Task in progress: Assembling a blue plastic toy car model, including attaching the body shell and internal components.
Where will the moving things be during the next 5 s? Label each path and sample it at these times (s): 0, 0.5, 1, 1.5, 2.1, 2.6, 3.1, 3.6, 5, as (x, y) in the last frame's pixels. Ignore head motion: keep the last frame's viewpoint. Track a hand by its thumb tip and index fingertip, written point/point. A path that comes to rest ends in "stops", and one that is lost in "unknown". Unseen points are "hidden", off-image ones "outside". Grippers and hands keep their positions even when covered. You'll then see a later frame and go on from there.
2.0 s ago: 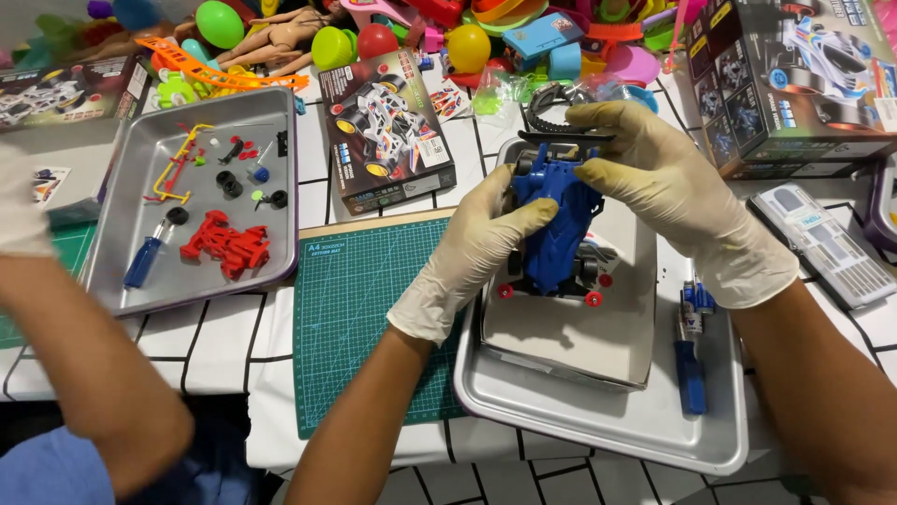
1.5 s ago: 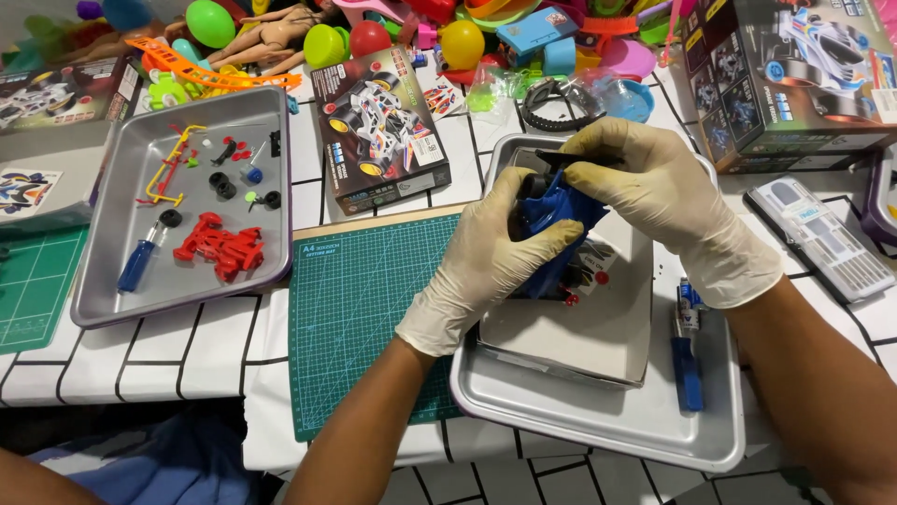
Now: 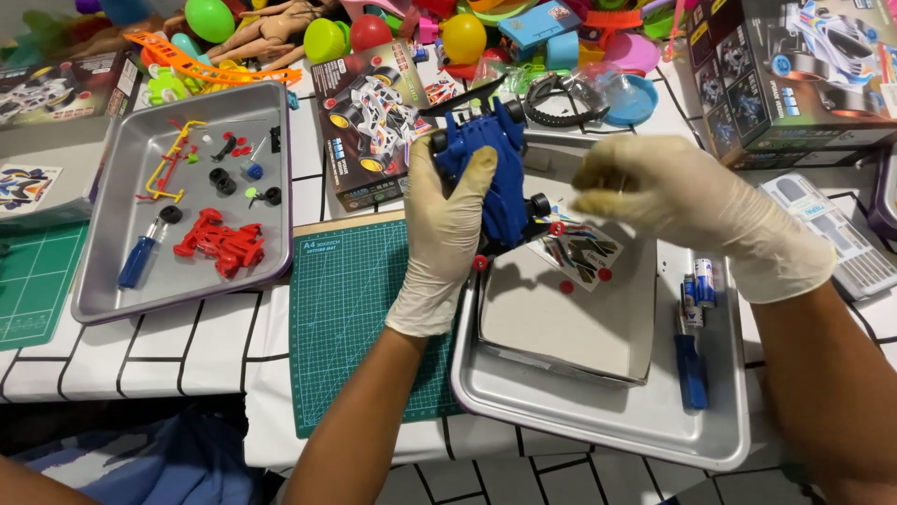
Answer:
blue toy car: (491, 180) (489, 177) (536, 217) (536, 219) (532, 221) (532, 222) (531, 223) (533, 221) (544, 227)
small red guide roller: (566, 286) (578, 220) (594, 133) (585, 134) (584, 137) (588, 141) (589, 145) (594, 142) (601, 159)
left hand: (487, 149)/(465, 134) (486, 138)/(452, 121) (543, 187)/(520, 167) (541, 192)/(529, 159) (533, 194)/(522, 164) (535, 200)/(523, 167) (540, 207)/(528, 171) (540, 205)/(532, 161) (553, 219)/(544, 170)
right hand: (576, 209)/(579, 202) (570, 283)/(554, 272) (595, 146)/(592, 115) (584, 144)/(587, 117) (578, 151)/(585, 120) (591, 143)/(590, 121) (578, 167)/(588, 134) (595, 152)/(591, 126) (609, 160)/(620, 142)

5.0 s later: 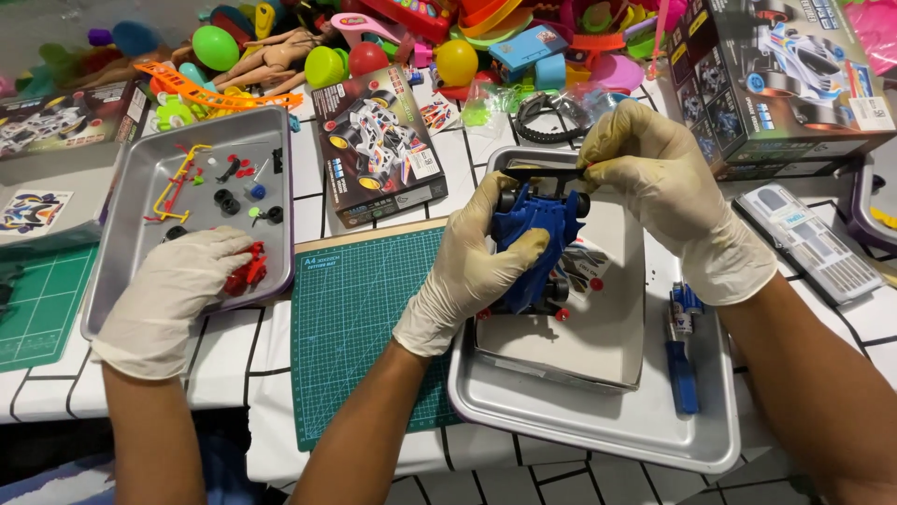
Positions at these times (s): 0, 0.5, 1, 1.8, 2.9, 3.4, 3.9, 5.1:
small red guide roller: (586, 175) hidden hidden hidden hidden hidden (581, 153) hidden
left hand: (542, 232)/(533, 187) (541, 235)/(532, 185) (540, 225)/(530, 178) (534, 214)/(521, 172) (537, 223)/(525, 173) stops
right hand: (594, 176)/(603, 159) (581, 178)/(586, 162) (571, 174)/(569, 156) (563, 160)/(563, 140) (576, 157)/(574, 139) (583, 158)/(580, 142) (579, 153)/(569, 140) (577, 150)/(566, 139)

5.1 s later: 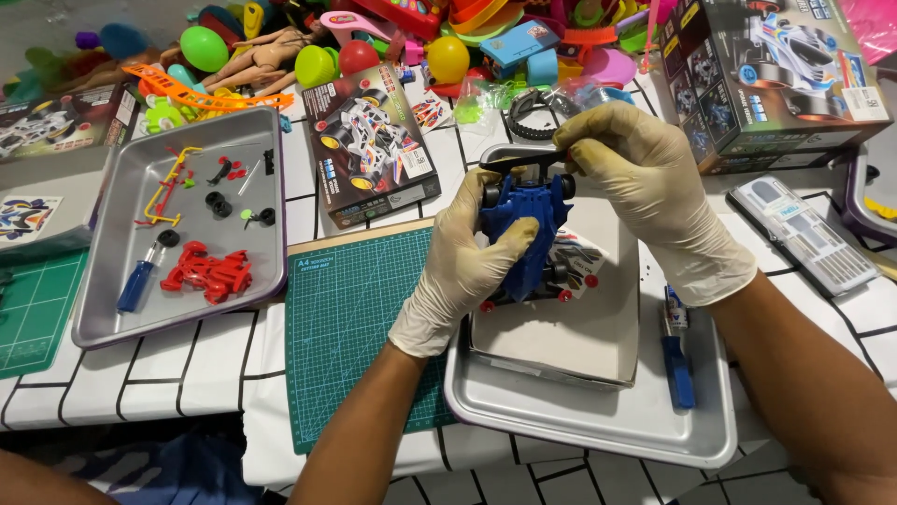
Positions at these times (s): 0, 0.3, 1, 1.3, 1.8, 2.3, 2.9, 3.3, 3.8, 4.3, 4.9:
blue toy car: (526, 227) (526, 230) (526, 224) (527, 232) (530, 236) (533, 240) stops
left hand: (533, 218)/(517, 166) (534, 225)/(517, 174) (529, 222)/(516, 177) (534, 238)/(511, 190) (537, 236)/(536, 156) (542, 238)/(536, 161) (543, 243)/(534, 164) (540, 244)/(530, 168) (536, 239)/(526, 168) (536, 243)/(530, 168) (541, 244)/(534, 165)
right hand: (569, 146)/(557, 135) (573, 147)/(563, 134) (591, 132)/(586, 118) (577, 151)/(575, 131) (561, 170)/(561, 144) (550, 170)/(555, 148) (540, 176)/(549, 146) (544, 167)/(553, 153) stops

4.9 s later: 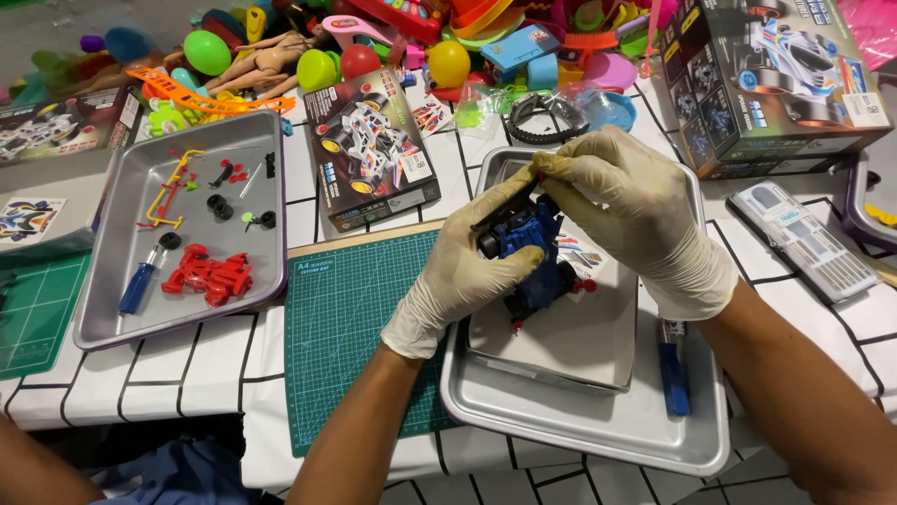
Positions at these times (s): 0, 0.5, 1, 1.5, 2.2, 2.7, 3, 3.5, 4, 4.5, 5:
blue toy car: (527, 250) (512, 232) (506, 225) (512, 233) (514, 249) (514, 250) (516, 254) (519, 253) (517, 252) (513, 245) (510, 243)
small red guide roller: (540, 175) (514, 151) (519, 143) (541, 154) hidden hidden hidden hidden hidden (549, 171) (546, 168)
small red guide roller: (589, 285) (589, 285) (585, 250) (581, 211) (476, 197) (478, 199) (479, 200) (482, 194) (486, 193) (473, 185) (470, 185)
left hand: (538, 250)/(531, 171) (519, 225)/(504, 164) (518, 214)/(492, 172) (522, 221)/(507, 175) (529, 236)/(518, 192) (527, 239)/(520, 211) (528, 241)/(519, 215) (530, 238)/(524, 200) (528, 239)/(521, 205) (523, 227)/(509, 180) (529, 232)/(517, 180)
right hand: (543, 174)/(544, 156) (570, 146)/(573, 119) (595, 288)/(590, 268) (593, 205)/(580, 203) (483, 193)/(468, 181) (488, 188)/(471, 184) (486, 196)/(476, 186) (497, 195)/(477, 179) (493, 188)/(473, 162) (598, 293)/(608, 277) (588, 292)/(601, 280)

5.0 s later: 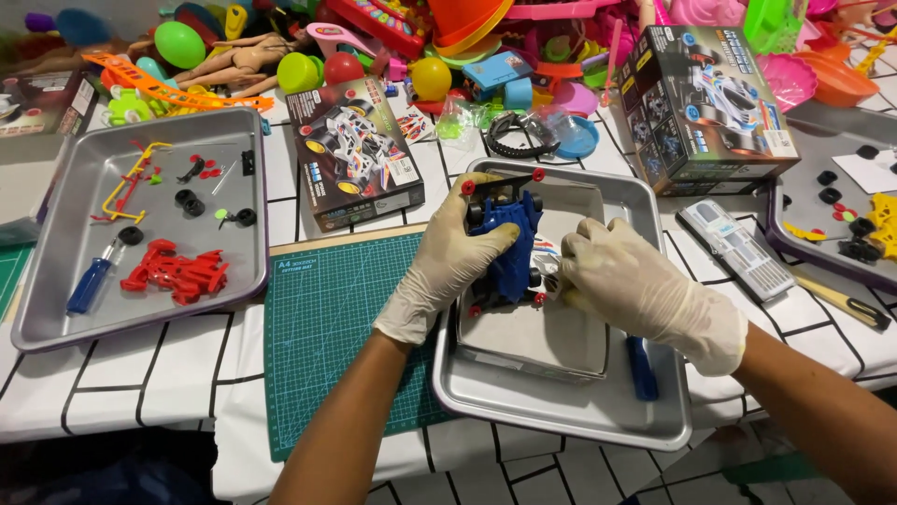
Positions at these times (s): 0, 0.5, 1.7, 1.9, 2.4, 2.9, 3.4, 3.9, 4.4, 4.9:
blue toy car: (503, 243) (511, 246) (521, 247) (521, 248) (525, 246) (527, 247) (534, 249) stops
small red guide roller: (538, 174) (537, 175) (544, 179) (544, 179) (548, 180) stops
small red guide roller: (468, 187) (470, 200) (487, 221) (488, 221) (496, 226) (500, 228) (516, 238) stops
left hand: (522, 232)/(510, 185) (530, 237)/(516, 187) (536, 243)/(531, 175) (537, 244)/(532, 174) (544, 246)/(538, 173) (546, 250)/(540, 175) (553, 260)/(546, 174) (561, 260)/(548, 177) (554, 258)/(545, 173) (552, 258)/(548, 175)
right hand: (566, 293)/(578, 282) (548, 172)/(552, 160) (547, 174)/(557, 170) (549, 174)/(557, 173) (557, 171)/(560, 174) (557, 173)/(559, 176) (562, 173)/(566, 173) (561, 172)/(571, 169) (559, 174)/(565, 169) (562, 173)/(564, 171)

